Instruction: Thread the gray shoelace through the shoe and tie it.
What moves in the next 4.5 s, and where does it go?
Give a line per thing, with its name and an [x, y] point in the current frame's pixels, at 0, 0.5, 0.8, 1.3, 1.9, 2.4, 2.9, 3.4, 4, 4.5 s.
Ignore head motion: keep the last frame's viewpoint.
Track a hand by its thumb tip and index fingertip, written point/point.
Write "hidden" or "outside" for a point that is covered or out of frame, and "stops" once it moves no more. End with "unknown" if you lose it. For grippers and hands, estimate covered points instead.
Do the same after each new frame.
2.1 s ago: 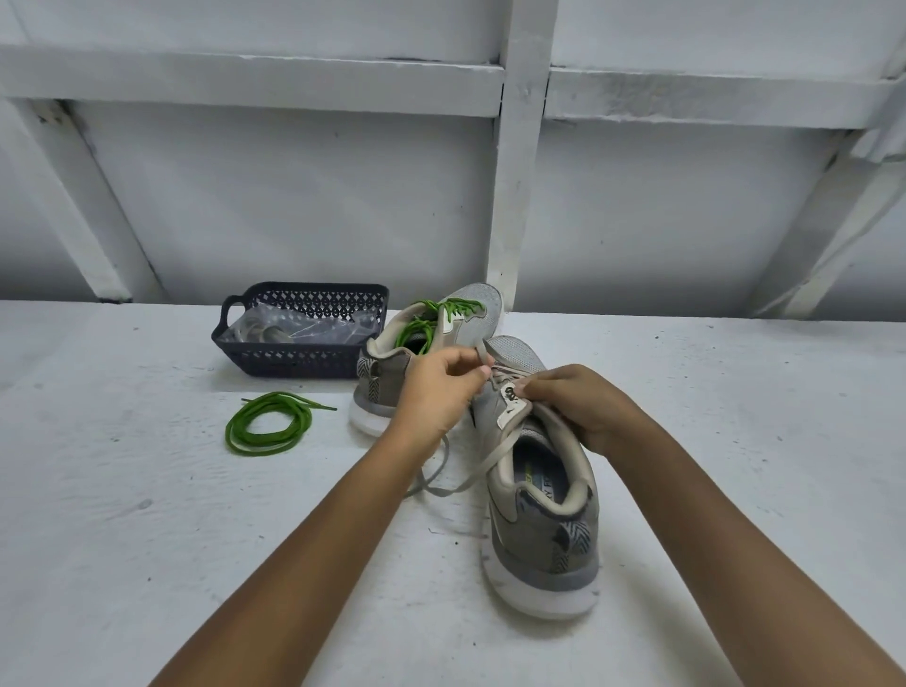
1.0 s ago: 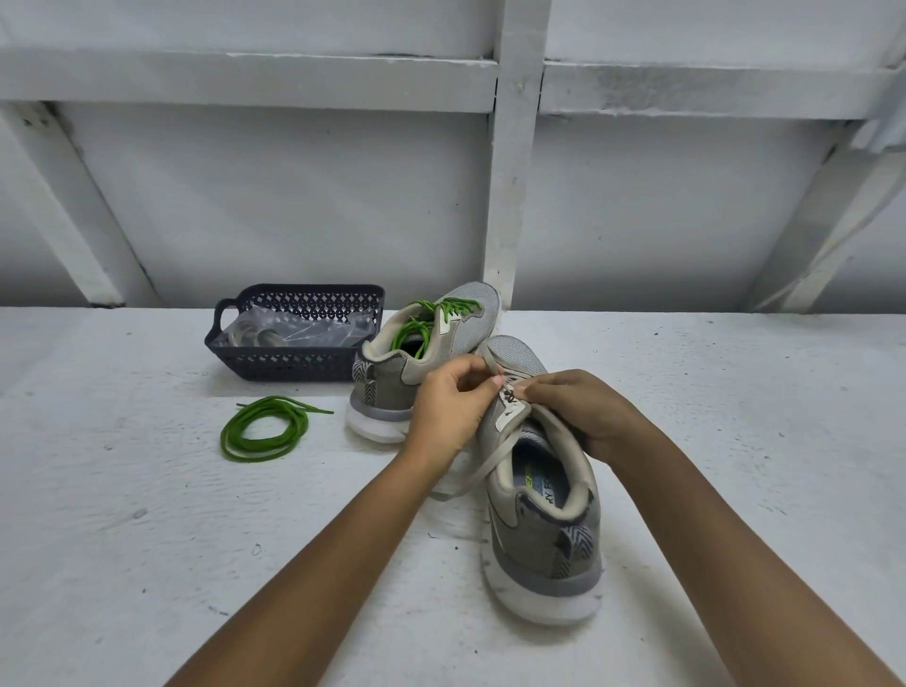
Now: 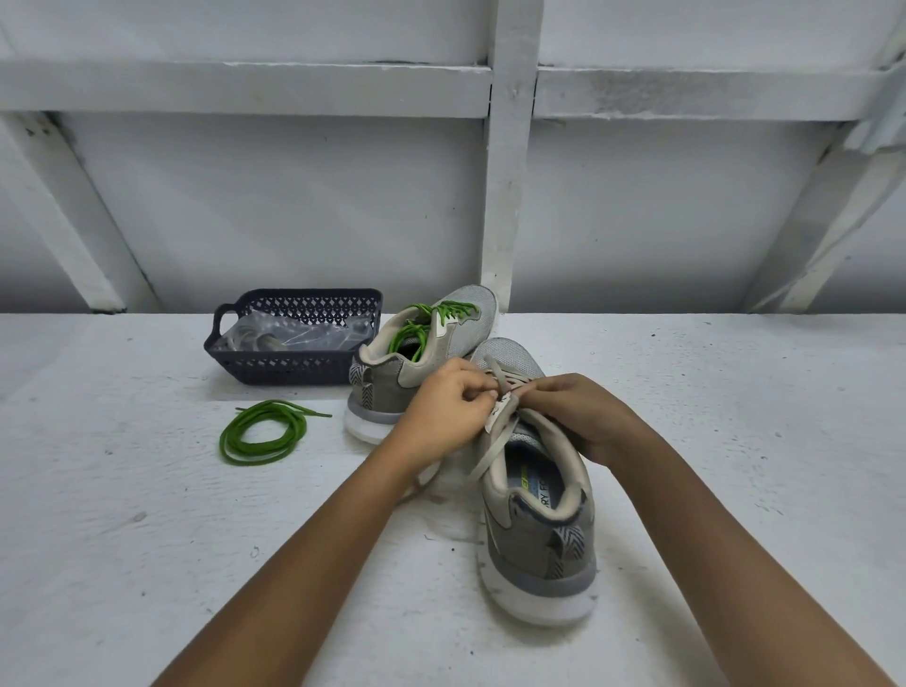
gray shoelace: [507, 387] [508, 388] [521, 393] [497, 385] [519, 395] [507, 389] [515, 391] [533, 383] [504, 383] [523, 383]
left hand: [495, 389]/[506, 396] [494, 408]/[498, 396] [485, 404]/[501, 387] [485, 407]/[501, 400] [490, 406]/[504, 400] [490, 404]/[506, 392] [491, 405]/[500, 383] [536, 370]/[523, 376] [457, 255]/[474, 264] [525, 346]/[502, 384]
right hand: [509, 403]/[502, 408] [538, 378]/[534, 387] [568, 336]/[577, 352] [498, 398]/[516, 408] [541, 386]/[559, 422] [512, 411]/[517, 427] [525, 445]/[533, 463] [532, 291]/[517, 291] [529, 343]/[507, 359] [567, 377]/[554, 372]

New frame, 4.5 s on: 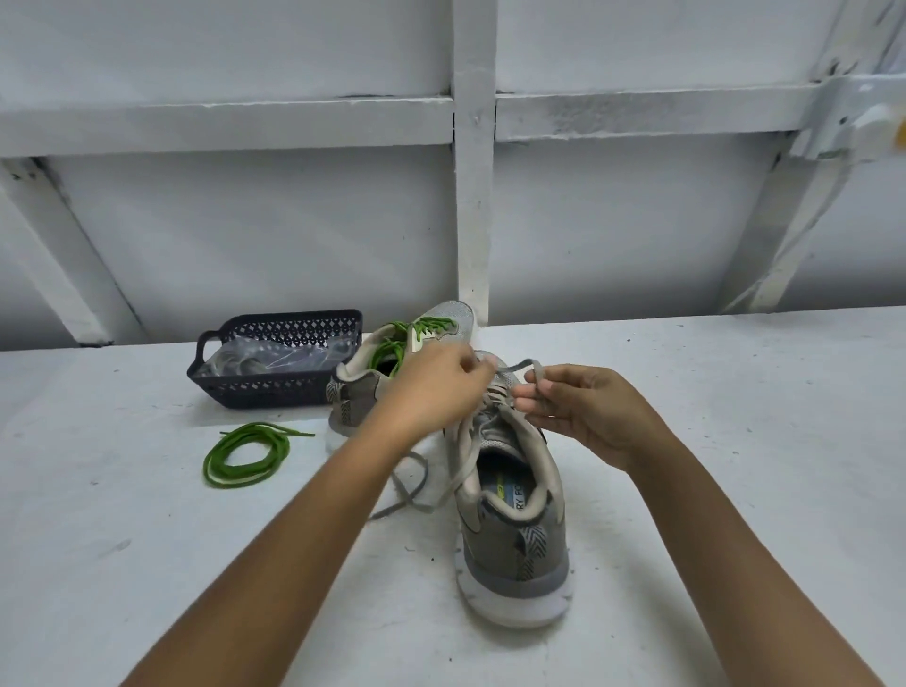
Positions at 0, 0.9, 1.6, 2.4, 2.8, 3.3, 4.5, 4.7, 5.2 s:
left hand: [494, 356]/[474, 394] [494, 417]/[489, 441] [513, 407]/[515, 434] [502, 392]/[496, 402] [348, 338]/[352, 346] [498, 395]/[488, 384] [480, 427]/[469, 452] [487, 423]/[475, 443] [486, 434]/[469, 456]
right hand: [537, 384]/[524, 380] [524, 394]/[524, 388] [522, 398]/[520, 398] [509, 398]/[516, 405] [509, 395]/[526, 412] [510, 397]/[523, 410] [524, 401]/[517, 404] [521, 392]/[524, 396] [535, 392]/[538, 389]

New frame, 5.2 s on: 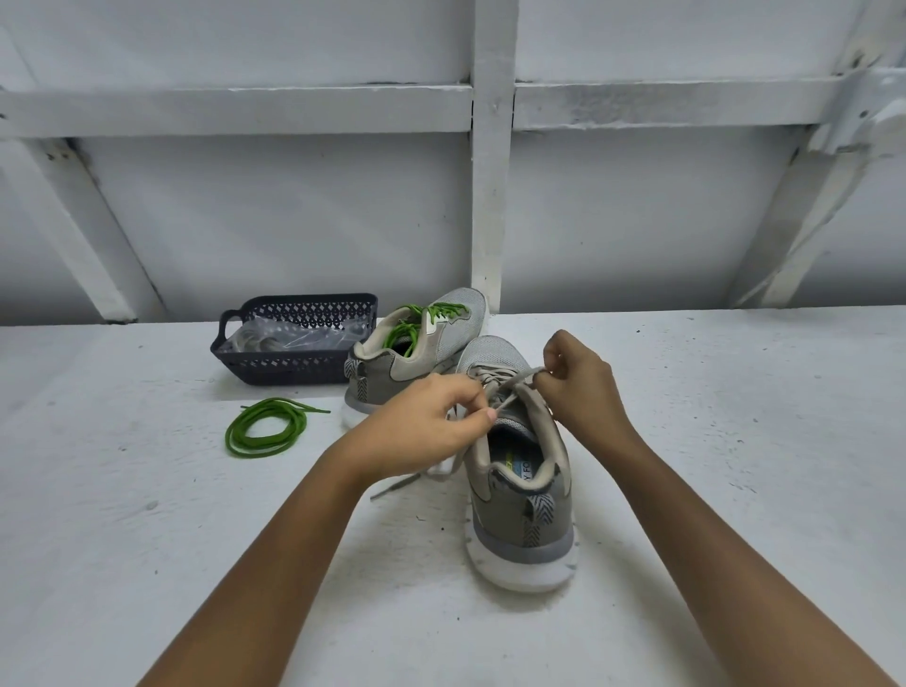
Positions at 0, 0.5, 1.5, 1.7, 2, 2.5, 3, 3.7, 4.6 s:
gray shoelace: [504, 387] [505, 389] [502, 398] [503, 399] [502, 396] [501, 390] [465, 374] [437, 374] [488, 377]
left hand: [497, 410]/[481, 431] [499, 417]/[486, 437] [504, 462]/[494, 481] [501, 494]/[492, 503] [511, 421]/[489, 449] [481, 383]/[487, 376] [457, 278]/[495, 300] [430, 277]/[465, 292] [479, 351]/[491, 372]
right hand: [544, 375]/[548, 372] [539, 369]/[542, 376] [527, 404]/[538, 402] [526, 405]/[538, 403] [527, 405]/[537, 406] [524, 404]/[531, 401] [474, 318]/[465, 357] [436, 356]/[452, 362] [471, 324]/[472, 338]

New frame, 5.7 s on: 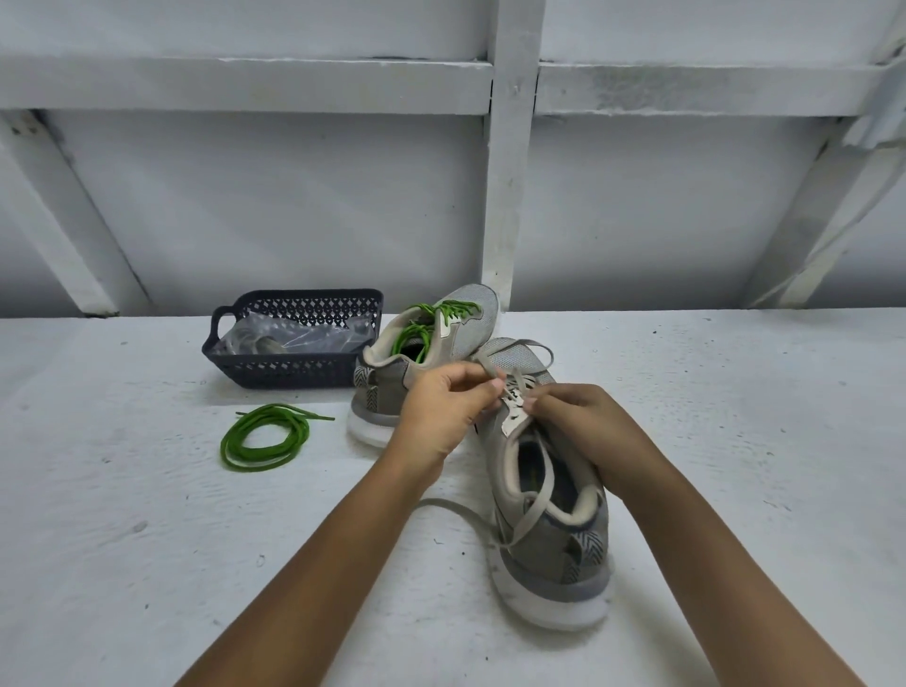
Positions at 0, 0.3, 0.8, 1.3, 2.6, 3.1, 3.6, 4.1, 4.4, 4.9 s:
gray shoelace: [517, 384] [518, 385] [517, 386] [517, 386] [510, 390] [530, 404] [507, 394] [533, 412] [514, 396] [531, 403]
left hand: [497, 384]/[507, 377] [493, 382]/[504, 376] [499, 380]/[504, 374] [497, 380]/[500, 377] [506, 413]/[511, 392] stops
right hand: [521, 400]/[509, 410] [522, 401]/[510, 409] [522, 402]/[509, 412] [524, 400]/[510, 410] [526, 390]/[521, 411] [602, 350]/[607, 368] [514, 397]/[516, 401] [564, 418]/[567, 445] [516, 406]/[513, 392] [543, 405]/[556, 438]

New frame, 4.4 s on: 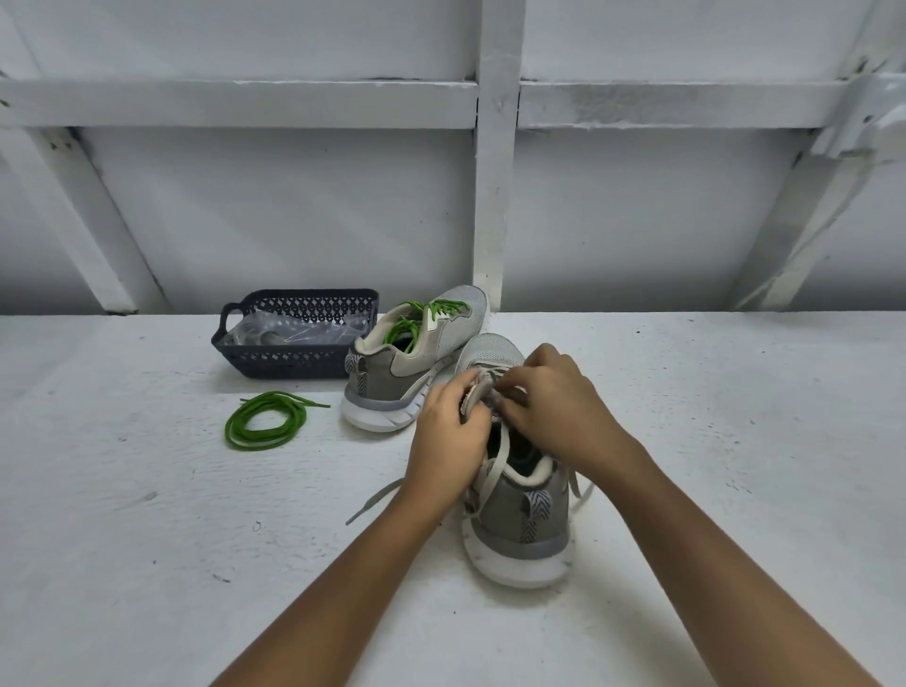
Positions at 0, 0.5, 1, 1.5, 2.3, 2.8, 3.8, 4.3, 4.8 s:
gray shoelace: [491, 382] [500, 383] [495, 348] [490, 364] [491, 368] [505, 356] [509, 375] stops
left hand: [474, 399]/[476, 363] [478, 400]/[492, 373] [549, 372]/[541, 372] [424, 259]/[440, 261] [436, 245]/[448, 250] [524, 366]/[506, 388] [524, 402]/[526, 410] [535, 390]/[525, 404] [514, 394]/[517, 391]
right hand: [492, 390]/[491, 380] [511, 386]/[522, 415] [479, 275]/[472, 292] [504, 334]/[484, 346] [494, 329]/[489, 345] [540, 346]/[529, 352] [533, 377]/[528, 366] [527, 380]/[529, 375] [530, 381]/[541, 403]

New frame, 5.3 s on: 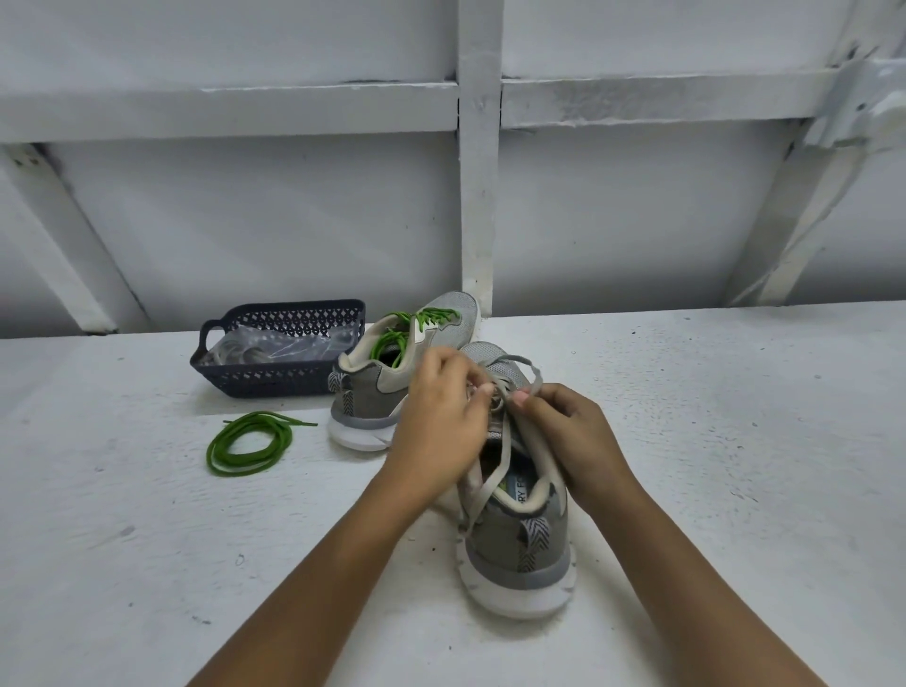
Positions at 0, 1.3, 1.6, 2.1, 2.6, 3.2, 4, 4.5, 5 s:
gray shoelace: [504, 385] [502, 394] [503, 394] [502, 395] [492, 394] [490, 399] [463, 398] [484, 391] [480, 391]
left hand: [484, 380]/[483, 382] [505, 412]/[494, 421] [504, 414]/[489, 421] [502, 417]/[486, 424] [510, 429]/[494, 452] [530, 465]/[529, 492] [423, 274]/[465, 295] [469, 348]/[477, 363] [440, 377]/[450, 377]
right hand: [512, 396]/[508, 406] [517, 392]/[515, 398] [526, 388]/[530, 388] [530, 393]/[518, 382] [519, 402]/[508, 393] [521, 403]/[511, 401] [462, 380]/[457, 388] [493, 303]/[480, 326] [488, 333]/[485, 363]

